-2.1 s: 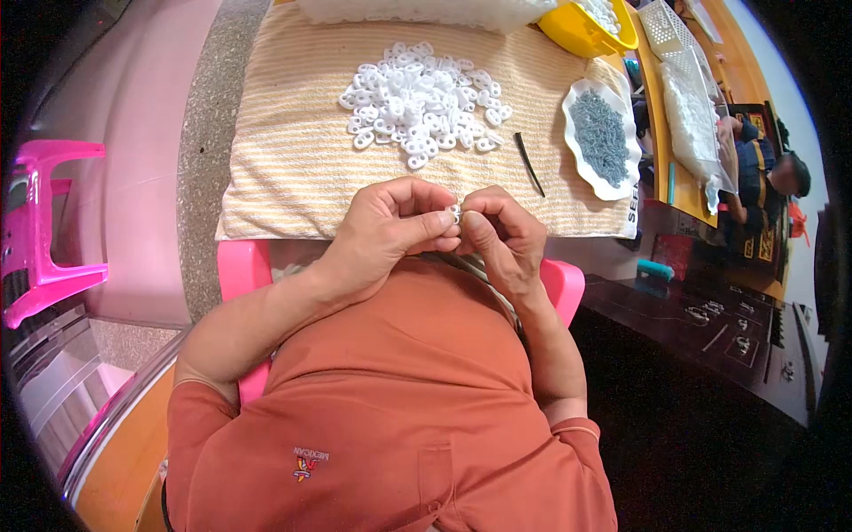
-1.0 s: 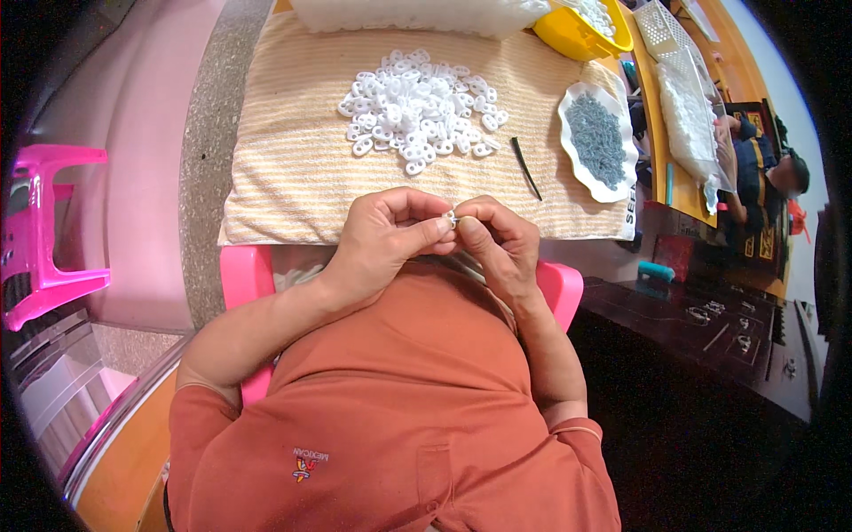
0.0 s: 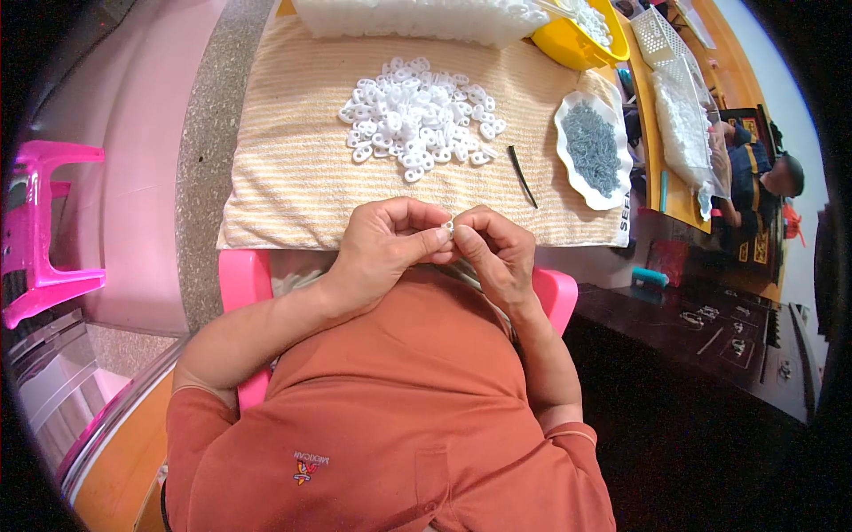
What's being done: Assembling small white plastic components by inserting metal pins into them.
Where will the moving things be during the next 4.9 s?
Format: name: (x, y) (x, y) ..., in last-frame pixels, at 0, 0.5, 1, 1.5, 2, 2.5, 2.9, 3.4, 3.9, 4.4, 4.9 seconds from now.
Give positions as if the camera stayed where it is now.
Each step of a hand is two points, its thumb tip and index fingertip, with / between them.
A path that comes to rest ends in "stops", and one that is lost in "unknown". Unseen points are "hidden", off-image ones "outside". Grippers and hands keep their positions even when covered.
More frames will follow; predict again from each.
white oval two-hole plastic cap: (481, 157) (481, 157) (481, 157) (480, 162) (472, 176) (480, 184) (477, 203) (475, 201) (474, 206) (470, 213) (468, 218)
right hand: (463, 230)/(454, 237) (461, 231)/(450, 237) (489, 195)/(487, 182) (489, 173)/(487, 162) (479, 182)/(485, 171) (482, 198)/(482, 177) (477, 216)/(473, 191) (477, 212)/(469, 192) (482, 207)/(470, 195) (477, 219)/(466, 202) (473, 223)/(463, 204)

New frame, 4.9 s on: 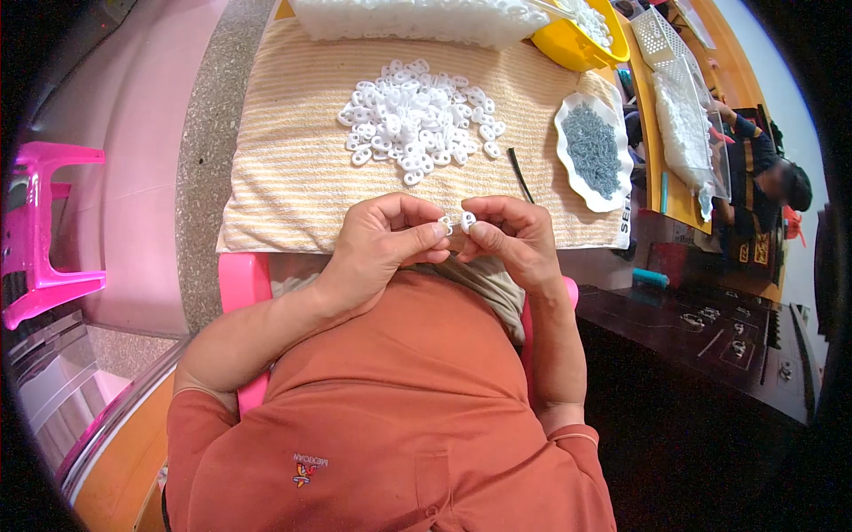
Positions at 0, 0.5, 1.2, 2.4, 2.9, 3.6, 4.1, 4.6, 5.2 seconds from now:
small white plastic component: (446, 223) (446, 227) (446, 229) (448, 231) (453, 235) (454, 240) (457, 246) (460, 248) hidden
white oval two-hole plastic cap: (467, 221) (464, 223) (459, 227) (460, 231) (462, 234) (461, 239) (461, 246) (465, 246) hidden
left hand: (436, 224)/(438, 217) (439, 226)/(441, 217) (441, 229)/(444, 220) (441, 230)/(445, 221) (445, 235)/(447, 228) (450, 239)/(447, 233) (449, 244)/(445, 241) (447, 245)/(442, 242) (443, 231)/(445, 232)
right hand: (473, 226)/(463, 207) (471, 228)/(461, 210) (465, 235)/(455, 213) (461, 245)/(453, 217) (464, 253)/(457, 219) (461, 256)/(454, 223) (454, 262)/(452, 235) (456, 262)/(457, 242) (517, 198)/(518, 188)

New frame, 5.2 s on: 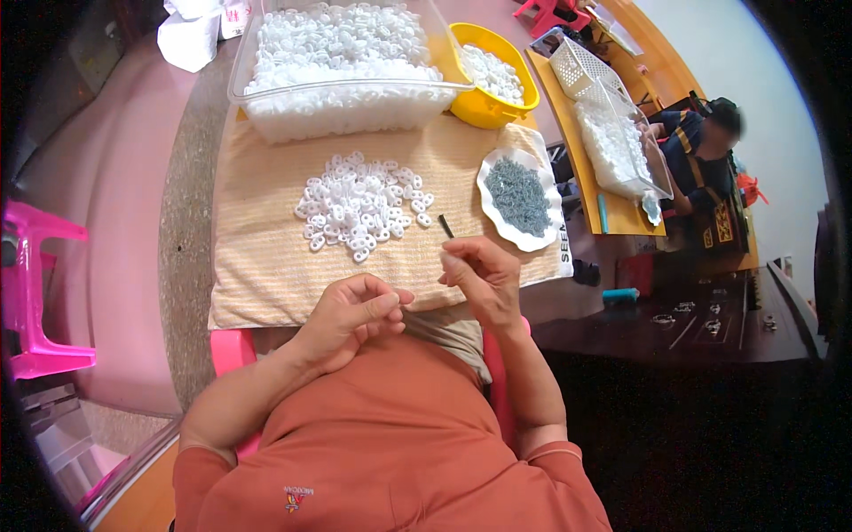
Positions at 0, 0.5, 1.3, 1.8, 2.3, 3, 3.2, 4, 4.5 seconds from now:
small white plastic component: hidden hidden hidden hidden hidden hidden hidden (395, 169) (403, 281)
left hand: (388, 295)/(392, 296) (386, 295)/(391, 292) (389, 287)/(393, 289) (390, 291)/(392, 291) (394, 294)/(397, 295) (396, 300)/(396, 299) (397, 300)/(397, 300) (399, 304)/(399, 303) (384, 282)/(386, 269)
right hand: (447, 257)/(447, 248) (555, 100)/(560, 92) (428, 210)/(428, 193) (423, 203)/(426, 192) (429, 201)/(427, 190) (420, 187)/(422, 180) (428, 196)/(428, 190) (409, 179)/(409, 170) (413, 281)/(414, 279)

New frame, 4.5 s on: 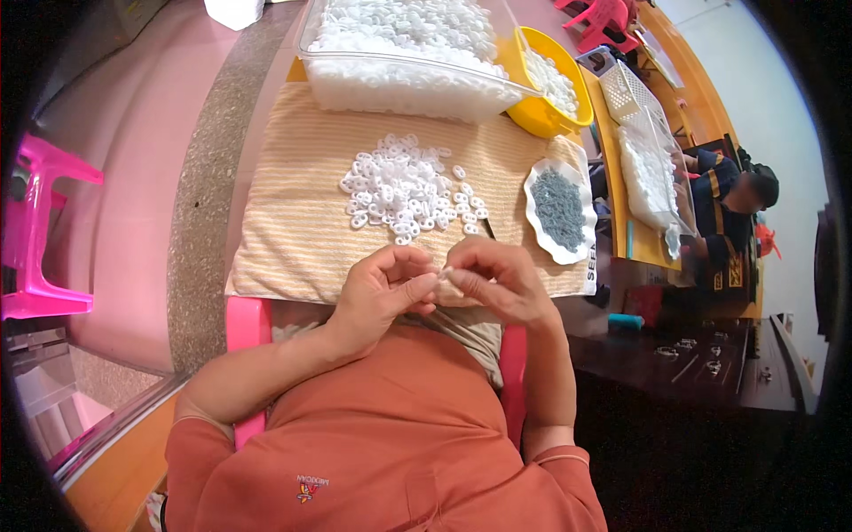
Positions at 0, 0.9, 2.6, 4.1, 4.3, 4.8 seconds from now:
small white plastic component: (445, 274) (435, 287) hidden (438, 295) stops
left hand: (427, 272)/(428, 259) (425, 282)/(428, 276) unknown
right hand: (454, 276)/(455, 274) (445, 286)/(438, 284) (552, 227)/(553, 224) (556, 211)/(560, 207) (555, 202)/(560, 197) (549, 203)/(552, 199)

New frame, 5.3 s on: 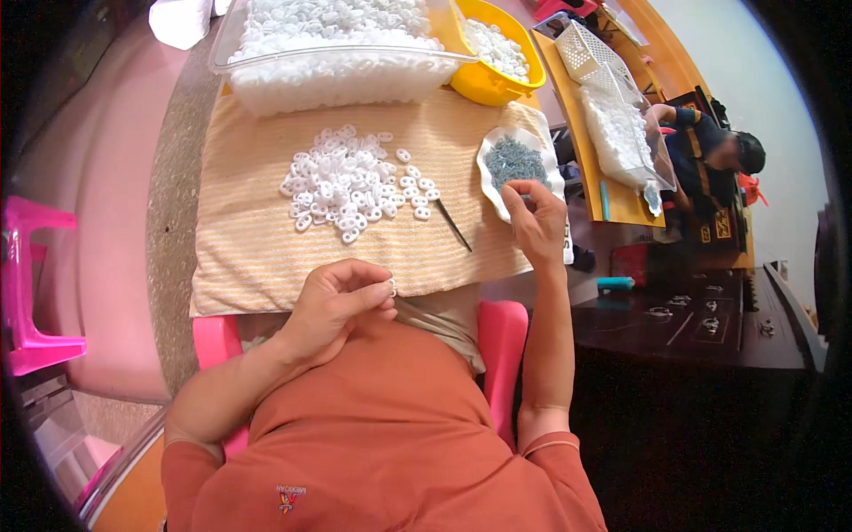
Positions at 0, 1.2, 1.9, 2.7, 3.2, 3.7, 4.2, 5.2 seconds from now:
tiny gray metal pin: (506, 185) (399, 277) stops
right hand: (507, 191)/(506, 192) (406, 280)/(401, 280) (405, 282)/(405, 287) (403, 284)/(401, 286) (407, 282)/(398, 282) (406, 281)/(399, 284) (402, 281)/(395, 287) (410, 275)/(395, 281)

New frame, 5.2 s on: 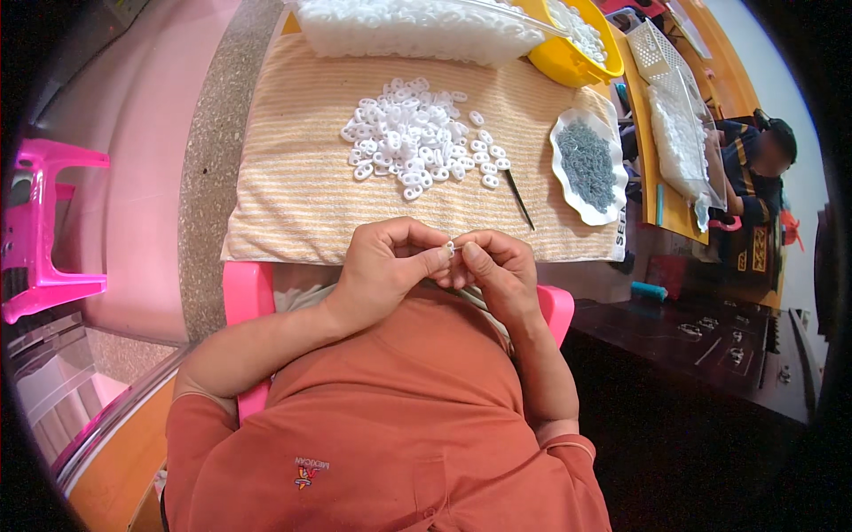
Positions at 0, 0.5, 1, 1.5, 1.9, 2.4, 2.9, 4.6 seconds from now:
right hand: (471, 244)/(453, 248) (459, 250)/(447, 254) (459, 250)/(447, 254) (487, 227)/(485, 216) (498, 185)/(503, 182) (497, 177)/(498, 171) (488, 180)/(497, 173) (496, 230)/(484, 220)

